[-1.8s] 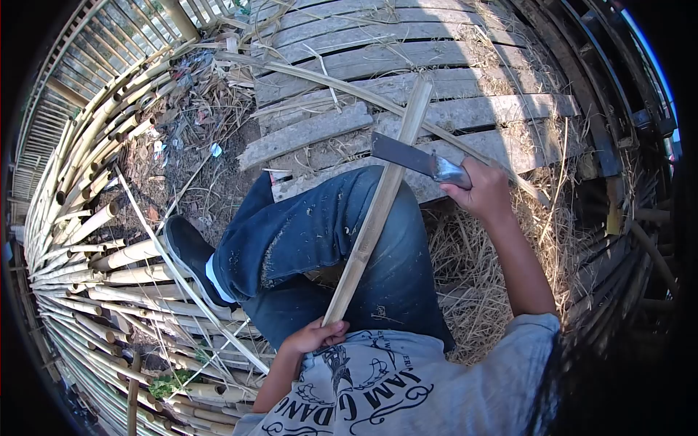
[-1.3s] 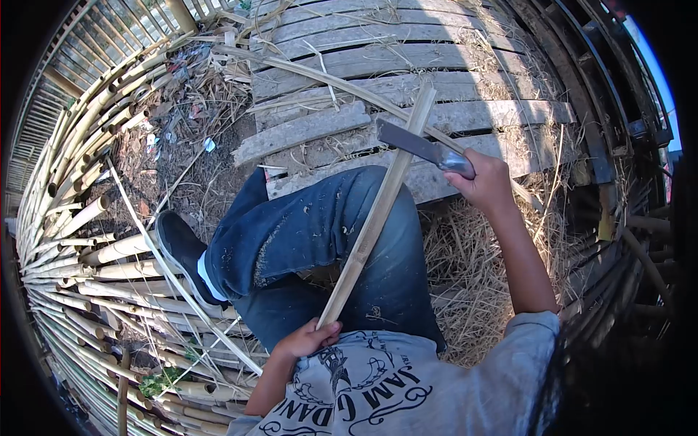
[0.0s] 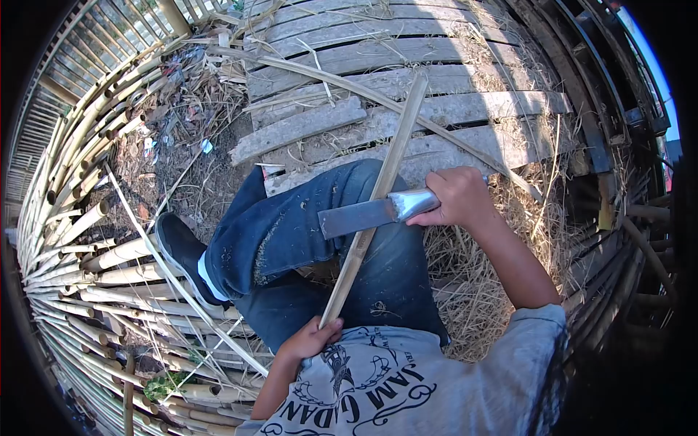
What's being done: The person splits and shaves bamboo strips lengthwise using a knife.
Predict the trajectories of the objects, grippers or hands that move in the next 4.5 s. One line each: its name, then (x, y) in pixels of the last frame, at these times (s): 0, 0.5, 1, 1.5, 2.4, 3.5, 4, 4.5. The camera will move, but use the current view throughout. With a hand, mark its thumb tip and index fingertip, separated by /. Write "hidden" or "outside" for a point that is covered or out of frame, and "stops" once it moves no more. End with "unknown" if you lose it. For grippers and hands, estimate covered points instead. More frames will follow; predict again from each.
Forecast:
flat bamboo strip: (378, 196) (374, 196) (372, 192) (389, 207) (384, 271) (374, 263) stops
broad-bladed knife: (384, 211) (404, 163) (407, 155) (441, 133) (448, 189) (430, 182) (430, 182) (422, 191)
left hand: (341, 322)/(335, 334) (342, 319)/(339, 330) (347, 318)/(342, 329) (343, 320)/(335, 337) (347, 413)/(323, 355) outside outside (338, 342)/(303, 291)
right hand: (407, 224)/(441, 190) (423, 183)/(453, 165) (422, 178)/(451, 155) (447, 154)/(468, 150) (419, 220)/(422, 232) (402, 222)/(413, 227) (401, 222)/(412, 227) (391, 240)/(400, 244)

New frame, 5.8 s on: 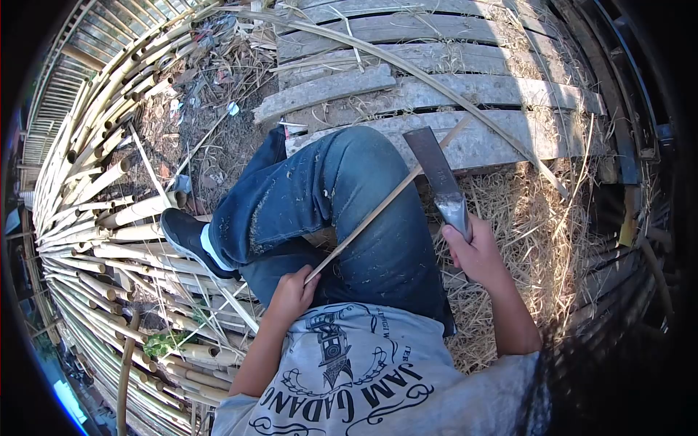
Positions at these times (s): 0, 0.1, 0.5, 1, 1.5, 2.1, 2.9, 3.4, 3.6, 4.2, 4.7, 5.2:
flat bamboo strip: (385, 203) (394, 204) (397, 208) (401, 211) (400, 210) (396, 221) (400, 216) (400, 214) (397, 215) (400, 213) (411, 200) (411, 199)
broad-bladed knife: (445, 191) (466, 182) (419, 215) (443, 201) (399, 245) (450, 211) (465, 197) (406, 244) (452, 205) (447, 206) (423, 231) (433, 218)
left hand: (318, 276)/(311, 280) (319, 276)/(311, 279) (319, 279)/(311, 276) (319, 281)/(313, 275) (318, 283)/(312, 275) (317, 285)/(313, 274) (318, 285)/(315, 273) (317, 285)/(315, 272) (316, 285)/(315, 272) (325, 280)/(323, 266) (326, 273)/(328, 262) (329, 275)/(329, 269)
right hand: (446, 227)/(448, 233) (455, 218)/(454, 225) (413, 247)/(422, 245) (418, 243)/(426, 244) (399, 269)/(413, 261) (443, 232)/(444, 246) (442, 232)/(445, 248) (413, 256)/(425, 261) (426, 242)/(433, 244) (424, 236)/(424, 245) (415, 258)/(429, 257) (418, 249)/(427, 246)

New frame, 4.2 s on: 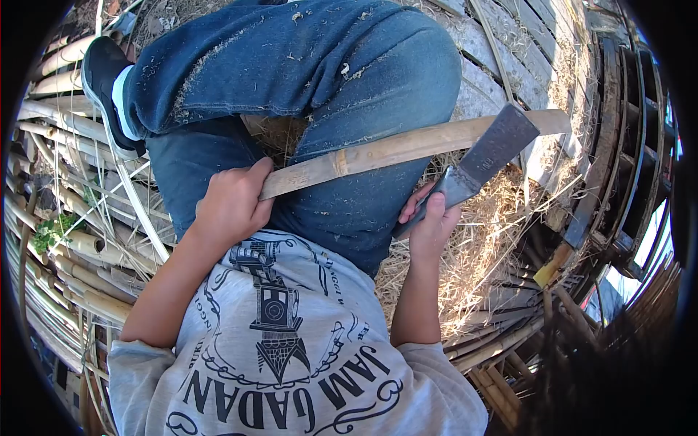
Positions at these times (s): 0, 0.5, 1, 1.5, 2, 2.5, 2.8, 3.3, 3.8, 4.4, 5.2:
flat bamboo strip: (404, 146) (427, 140) (425, 138) (430, 131) (419, 132) (411, 131) (405, 133) (403, 124) (392, 129) (391, 124) (384, 127)
broad-bladed knife: (469, 172) (417, 180) (441, 174) (428, 167) (419, 154) (446, 140) (493, 159) (442, 132) (440, 139) (466, 121) (508, 106)
left hand: (264, 193)/(267, 171) (272, 183)/(278, 168) (276, 189)/(278, 180) (289, 222)/(286, 198) (286, 226)/(277, 226) (283, 233)/(274, 232) (282, 234)/(273, 233) (295, 225)/(287, 226) (285, 225)/(277, 224) (279, 222)/(275, 219) (275, 226)/(269, 227)
right hand: (428, 191)/(414, 198) (396, 208)/(407, 212) (408, 201)/(417, 201) (437, 185)/(450, 178) (438, 175)/(451, 169) (465, 153)/(474, 154) (487, 178)/(493, 185) (463, 155)/(474, 151) (462, 162)/(470, 159) (481, 156)/(488, 157) (502, 136)/(508, 140)

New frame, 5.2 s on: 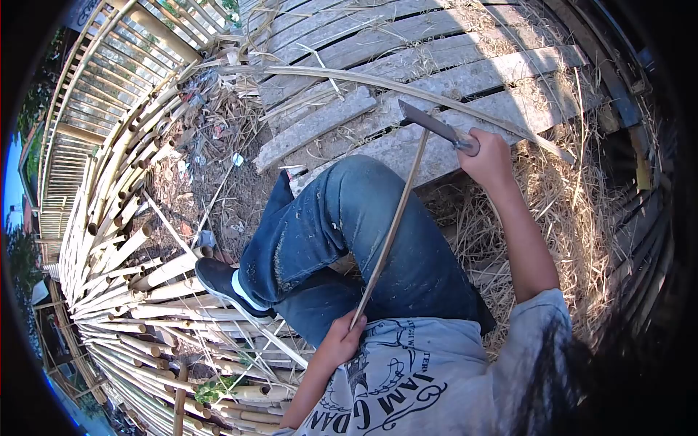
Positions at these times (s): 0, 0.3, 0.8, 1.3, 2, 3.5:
flat bamboo strip: (396, 221) (397, 222) (400, 214) (396, 216) (401, 197) (371, 247)
broad-bladed knife: (445, 132) (447, 130) (456, 119) (451, 147) (413, 194) (392, 216)
left hand: (365, 319)/(366, 322) (365, 316)/(365, 319) (364, 320)/(364, 327) (362, 312)/(356, 327) (385, 270)/(378, 291) (333, 354)/(337, 365)
right hand: (462, 155)/(469, 151) (460, 153)/(466, 152) (469, 142)/(478, 143) (437, 178)/(449, 180) (438, 203)/(442, 198) (417, 215)/(423, 205)

